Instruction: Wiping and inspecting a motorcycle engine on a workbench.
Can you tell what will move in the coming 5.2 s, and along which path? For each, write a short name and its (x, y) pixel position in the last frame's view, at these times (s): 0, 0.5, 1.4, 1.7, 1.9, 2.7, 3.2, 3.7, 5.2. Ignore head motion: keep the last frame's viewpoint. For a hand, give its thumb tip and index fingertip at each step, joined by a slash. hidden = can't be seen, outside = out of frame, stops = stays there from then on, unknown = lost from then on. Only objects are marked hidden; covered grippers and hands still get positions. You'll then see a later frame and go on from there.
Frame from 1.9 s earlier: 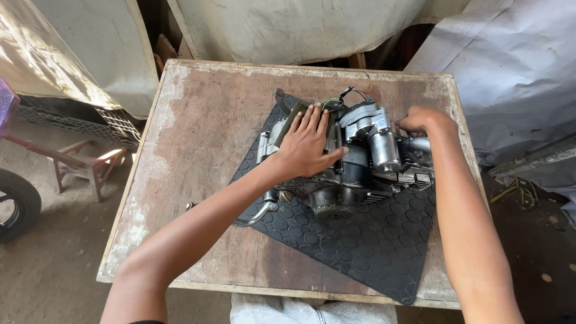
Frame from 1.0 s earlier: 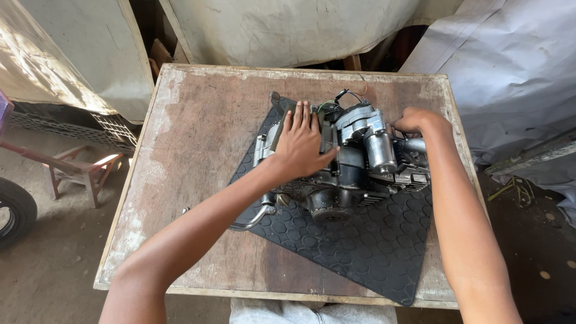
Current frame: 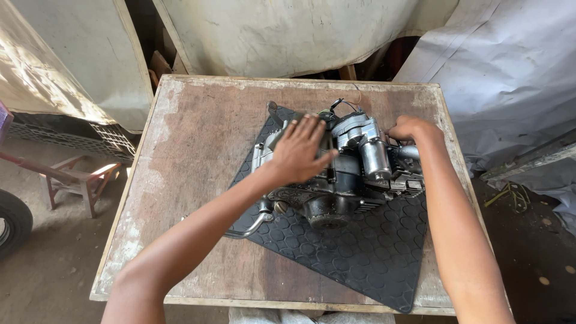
dark olive wiping cloth: (293, 135) (291, 131) (291, 143) (294, 143) (295, 143) (299, 145) (301, 146) (303, 145) (288, 135)
left hand: (338, 151)/(321, 121) (302, 135)/(304, 118) (299, 135)/(301, 129) (303, 135)/(303, 127) (303, 135)/(302, 128) (306, 137)/(306, 130) (312, 136)/(306, 134) (315, 137)/(303, 134) (324, 152)/(303, 114)

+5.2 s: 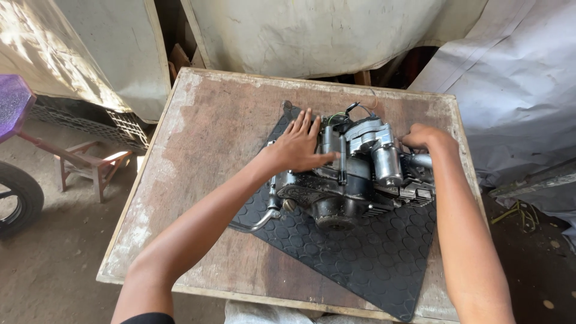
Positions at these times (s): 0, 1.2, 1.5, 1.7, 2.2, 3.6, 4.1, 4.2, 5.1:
left hand: (337, 156)/(318, 117) (314, 135)/(314, 114) (315, 140)/(314, 114) (312, 131)/(309, 110) (311, 128)/(306, 110) (316, 119)/(300, 109) (302, 133)/(302, 124) (299, 131)/(291, 125) (300, 125)/(294, 126)

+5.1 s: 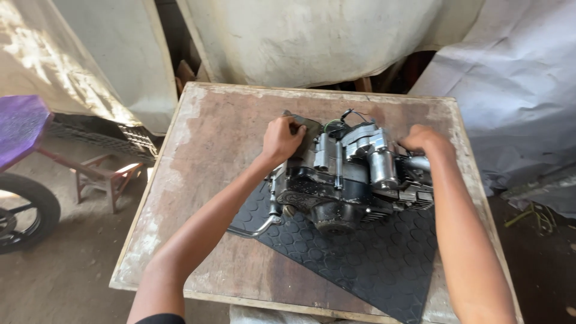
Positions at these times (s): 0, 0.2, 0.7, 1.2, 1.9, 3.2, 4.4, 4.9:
dark olive wiping cloth: (305, 138) (302, 136) (299, 139) (293, 146) (291, 145) (296, 115) (315, 136) (317, 150)
left hand: (305, 128)/(298, 130) (302, 129)/(298, 128) (298, 132)/(294, 133) (289, 145)/(295, 134) (278, 186)/(295, 129) (298, 133)/(297, 127) (318, 154)/(308, 110) (331, 154)/(306, 154)
right hand: (403, 142)/(416, 148) (393, 139)/(408, 147) (394, 132)/(399, 137) (396, 138)/(398, 133) (399, 145)/(405, 144) (395, 139)/(396, 134) (405, 140)/(406, 139) (401, 138)/(400, 139)

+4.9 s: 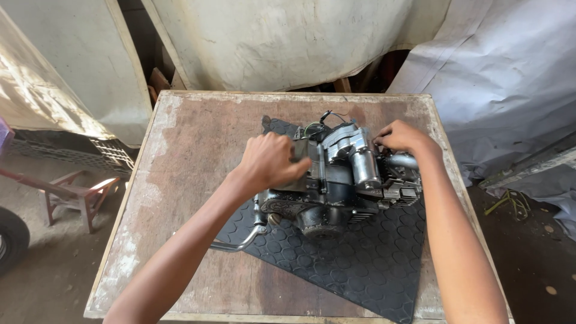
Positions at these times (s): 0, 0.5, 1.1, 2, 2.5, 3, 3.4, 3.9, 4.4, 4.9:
dark olive wiping cloth: (295, 159) (281, 155) (289, 154) (284, 149) (282, 149) (280, 150) (282, 145) (282, 152) (279, 146) (279, 147)
left hand: (309, 163)/(284, 164) (277, 136)/(278, 130) (292, 144)/(291, 142) (290, 140)/(286, 130) (310, 148)/(283, 127) (314, 153)/(282, 127) (318, 159)/(284, 125) (324, 168)/(289, 134) (327, 167)/(295, 133) (324, 174)/(296, 142)

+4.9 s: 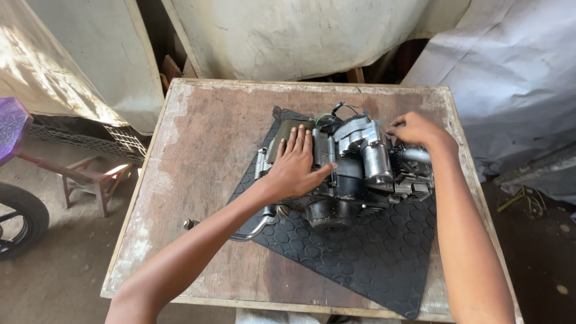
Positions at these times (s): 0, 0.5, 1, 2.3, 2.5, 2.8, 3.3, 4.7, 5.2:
dark olive wiping cloth: (290, 138) (298, 148) (291, 141) (287, 140) (289, 138) (284, 146) (289, 144) (283, 149) (283, 148)
left hand: (335, 166)/(307, 133) (310, 144)/(321, 135) (323, 145)/(297, 121) (333, 160)/(306, 127) (321, 150)/(295, 118) (337, 161)/(306, 130) (337, 153)/(310, 127) (344, 153)/(310, 121) (338, 150)/(305, 115)
right hand: (393, 127)/(395, 132) (398, 124)/(397, 122) (395, 129)/(393, 131) (394, 130)/(394, 132) (395, 130)/(394, 133) (395, 128)/(395, 131) (393, 127)/(394, 131) (389, 133)/(399, 138) (403, 136)/(413, 138)

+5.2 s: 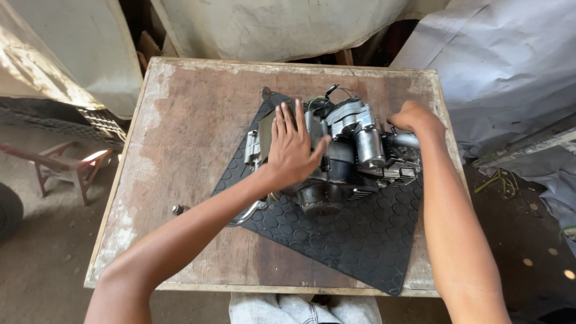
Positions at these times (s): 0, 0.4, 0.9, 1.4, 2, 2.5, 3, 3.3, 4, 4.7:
dark olive wiping cloth: (274, 133) (277, 122) (282, 128) (282, 125) (279, 121) (271, 129) (278, 128) stops
left hand: (331, 135)/(296, 99) (325, 136)/(298, 98) (323, 140)/(297, 110) (327, 143)/(297, 104) (317, 133)/(280, 100) (320, 140)/(284, 105) (324, 149)/(298, 111) (314, 131)/(282, 102) (328, 135)/(301, 105) (331, 144)/(302, 107)
right hand: (394, 121)/(404, 123) (386, 104)/(410, 114) (392, 104)/(394, 127) (386, 114)/(397, 128) (386, 128)/(398, 123) (385, 122)/(397, 127) (385, 123)/(392, 126) (386, 121)/(395, 123) (388, 117)/(395, 122) (387, 115)/(392, 127)

